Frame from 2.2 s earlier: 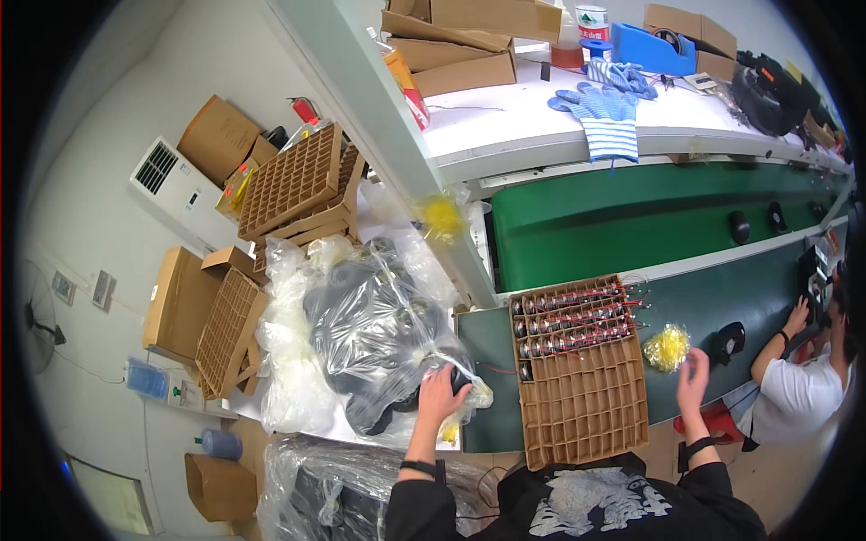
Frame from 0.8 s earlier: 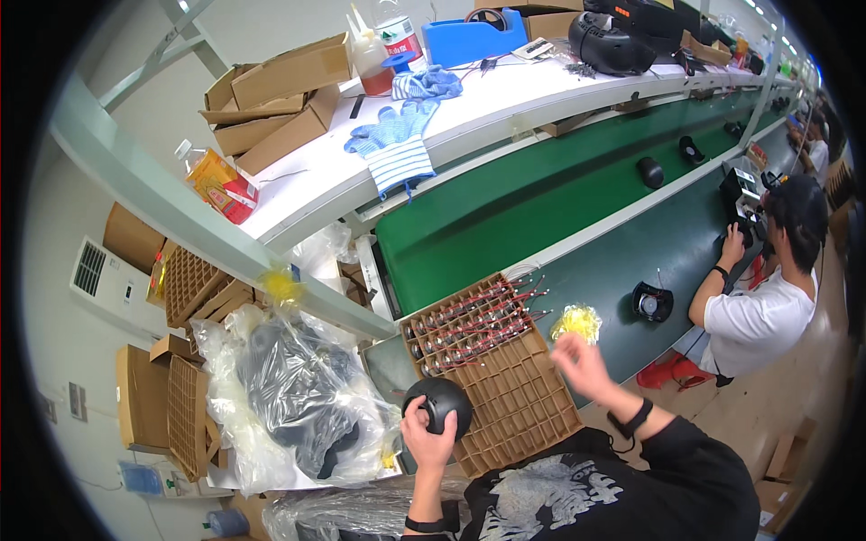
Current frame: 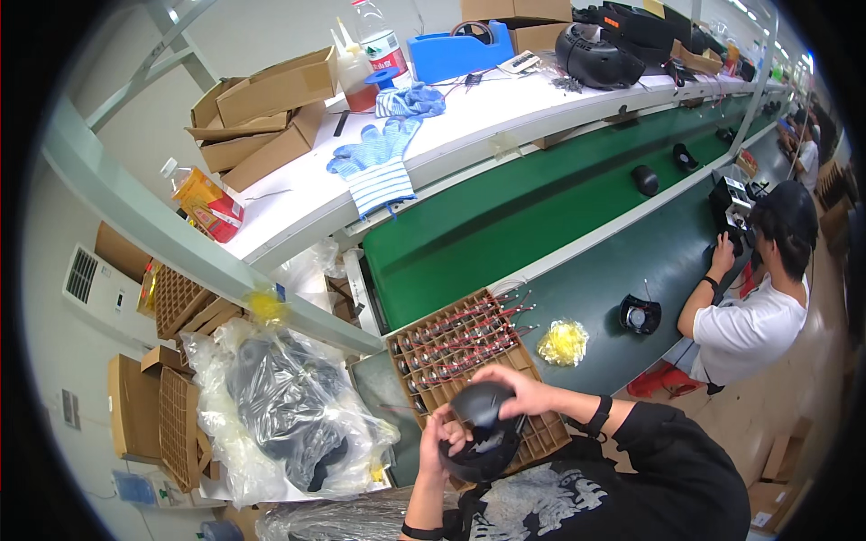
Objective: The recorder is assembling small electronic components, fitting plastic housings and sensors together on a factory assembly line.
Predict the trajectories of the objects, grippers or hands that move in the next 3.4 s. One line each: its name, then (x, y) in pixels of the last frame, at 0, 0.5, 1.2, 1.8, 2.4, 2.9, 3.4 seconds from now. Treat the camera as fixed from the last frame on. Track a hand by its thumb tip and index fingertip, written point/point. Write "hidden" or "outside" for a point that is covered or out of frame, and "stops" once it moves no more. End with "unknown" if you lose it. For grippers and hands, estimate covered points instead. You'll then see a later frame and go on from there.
black domed housing cover: (480, 403) (490, 272) (445, 300) (507, 240) (509, 214) stops
black housing shell with grille: (482, 453) (477, 439) (398, 378) (485, 425) (497, 442) (469, 446) (432, 463)
left hand: (424, 416)/(452, 406) (422, 429)/(445, 425) (464, 367)/(436, 354) (469, 396)/(477, 415) (496, 408)/(504, 415) (436, 428)/(455, 429) (423, 505)/(441, 481)
right hand: (495, 417)/(471, 378) (516, 252)/(490, 260) (459, 298)/(449, 304) (523, 228)/(523, 242) (503, 394)/(499, 391) (559, 344)/(566, 337) (470, 428)/(458, 402)

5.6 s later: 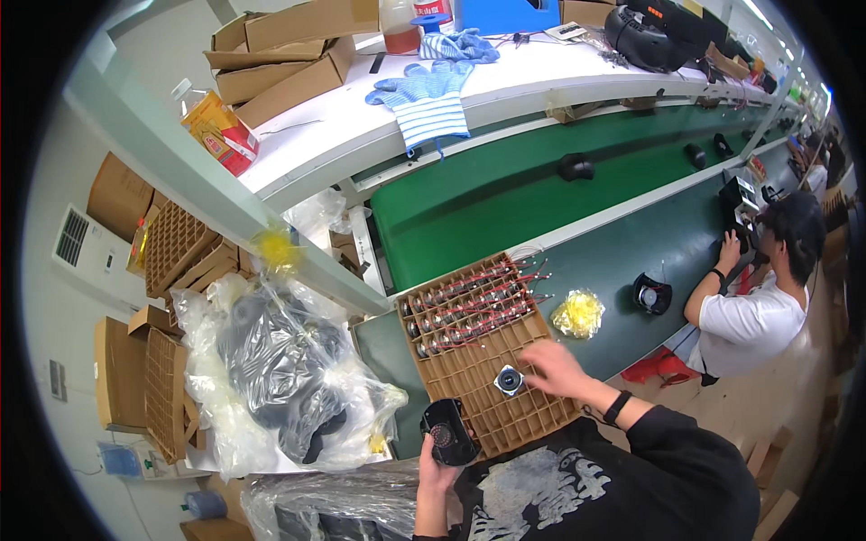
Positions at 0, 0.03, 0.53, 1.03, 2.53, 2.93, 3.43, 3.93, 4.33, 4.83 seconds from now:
black housing shell with grille: (449, 431) (449, 432) (446, 434) (453, 434) (481, 417) (483, 416) (513, 417) (598, 256) (619, 253) (615, 265)
small wired speaker: (509, 381) (510, 382) (507, 382) (513, 388) (473, 421) (478, 421) (511, 412) (599, 252) (623, 253) (619, 267)
black domed housing cover: hidden hidden hidden hidden hidden hidden hidden (332, 420) (333, 415) (362, 424)
left hand: (424, 434)/(449, 421) (426, 433)/(451, 420) (420, 436)/(450, 419) (413, 433)/(459, 414) (447, 411)/(477, 398) (447, 410)/(480, 397) (475, 397)/(505, 397) (360, 431)/(355, 424) (346, 418)/(326, 409) (353, 418)/(346, 418)
right hand: (537, 366)/(538, 340) (528, 378)/(522, 353) (520, 392)/(513, 386) (522, 394)/(509, 381) (489, 430)/(477, 411) (490, 432)/(476, 409) (517, 383)/(508, 379) (622, 262)/(620, 259) (622, 270)/(618, 271) (578, 329)/(581, 313)

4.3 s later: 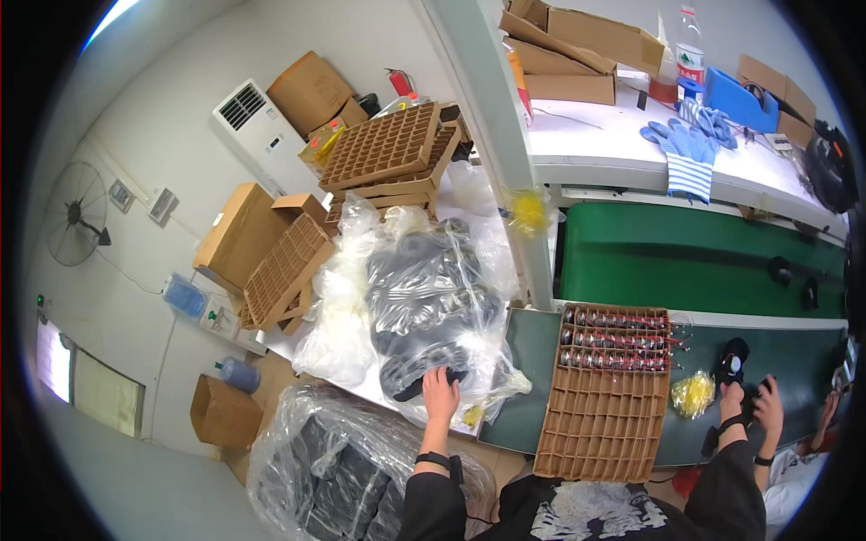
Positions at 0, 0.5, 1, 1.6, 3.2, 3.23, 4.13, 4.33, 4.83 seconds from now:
black domed housing cover: (447, 375) (477, 394) (599, 408) (612, 397) (683, 311) (682, 309) (665, 292) (684, 288) (711, 286)
black housing shell with grille: hidden hidden hidden hidden (581, 443) (579, 443) (599, 385) (604, 431) (608, 438)
left hand: (456, 382)/(444, 366) (472, 385)/(463, 382) (564, 433)/(561, 393) (584, 400)/(576, 377) (536, 412)/(558, 428) (533, 412)/(555, 428) (628, 405)/(614, 413) (608, 408)/(600, 425) (619, 425)/(614, 426)
right hand: (727, 379)/(723, 379) (684, 404)/(693, 392) (611, 428)/(602, 384) (605, 429)/(612, 419) (699, 306)/(676, 308) (700, 301)/(678, 304) (677, 281)/(661, 287) (693, 278)/(690, 294) (627, 410)/(621, 404)

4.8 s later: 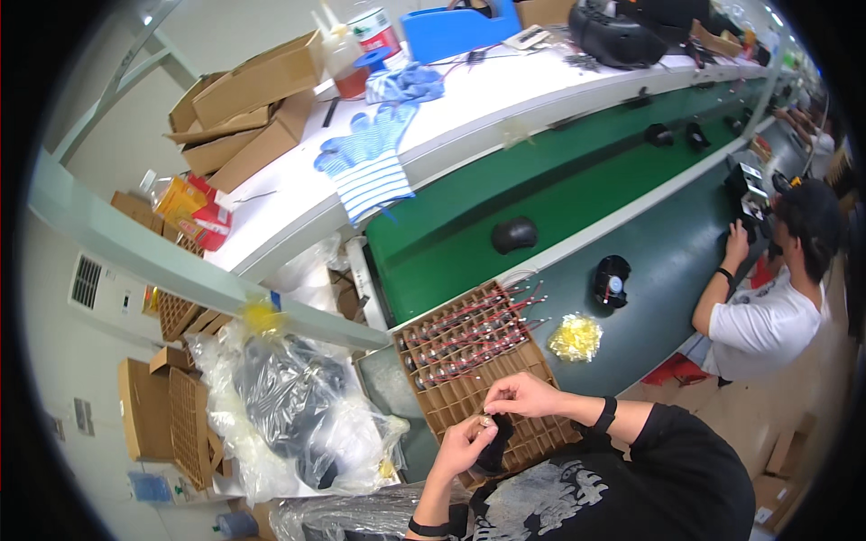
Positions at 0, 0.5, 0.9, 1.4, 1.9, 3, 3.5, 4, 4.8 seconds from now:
black housing shell with grille: (492, 445) (475, 449) (453, 458) (453, 463) (427, 481) (421, 474) (433, 437) (465, 439) (463, 440)
small wired speaker: (418, 381) (418, 381) (418, 381) (418, 381) (421, 381) (446, 377) (468, 428) (451, 454) (451, 451)
left hand: (495, 429)/(493, 430) (447, 430)/(459, 428) (396, 457)/(421, 454) (391, 475)/(393, 438) (389, 487)/(427, 460) (382, 478)/(416, 453) (385, 435)/(432, 415) (419, 433)/(459, 420) unknown
right hand: (491, 414)/(484, 409) (582, 330)/(595, 326) (569, 333)/(577, 305) (460, 457)/(442, 417) (428, 383)/(428, 375) (452, 365)/(445, 362) (486, 439)/(470, 423) (470, 462)/(444, 446) (467, 460)/(443, 443)

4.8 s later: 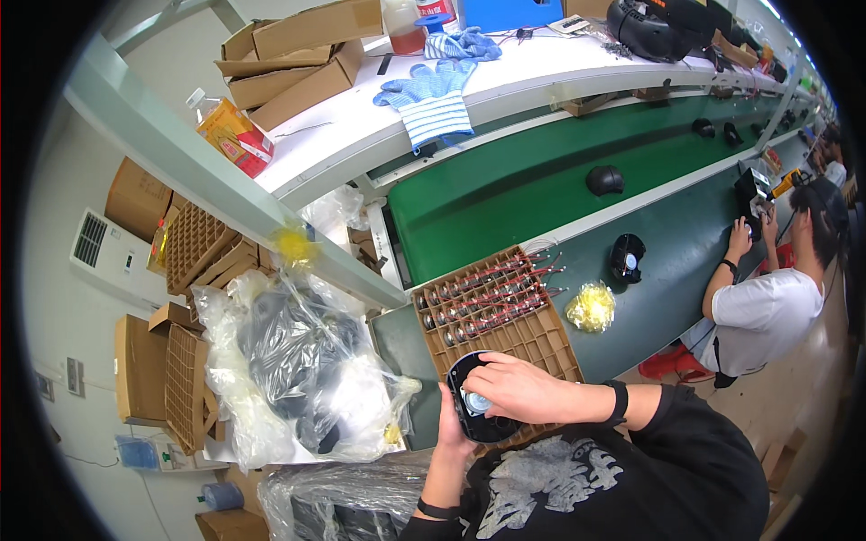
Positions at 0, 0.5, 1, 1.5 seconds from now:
black housing shell with grille: (483, 396) (482, 398) (567, 369) (658, 280)
small wired speaker: (478, 400) (477, 399) (567, 366) (662, 277)
right hand: (492, 412)/(471, 390) (488, 409)/(475, 386) (590, 338)/(584, 332) (699, 295)/(697, 295)

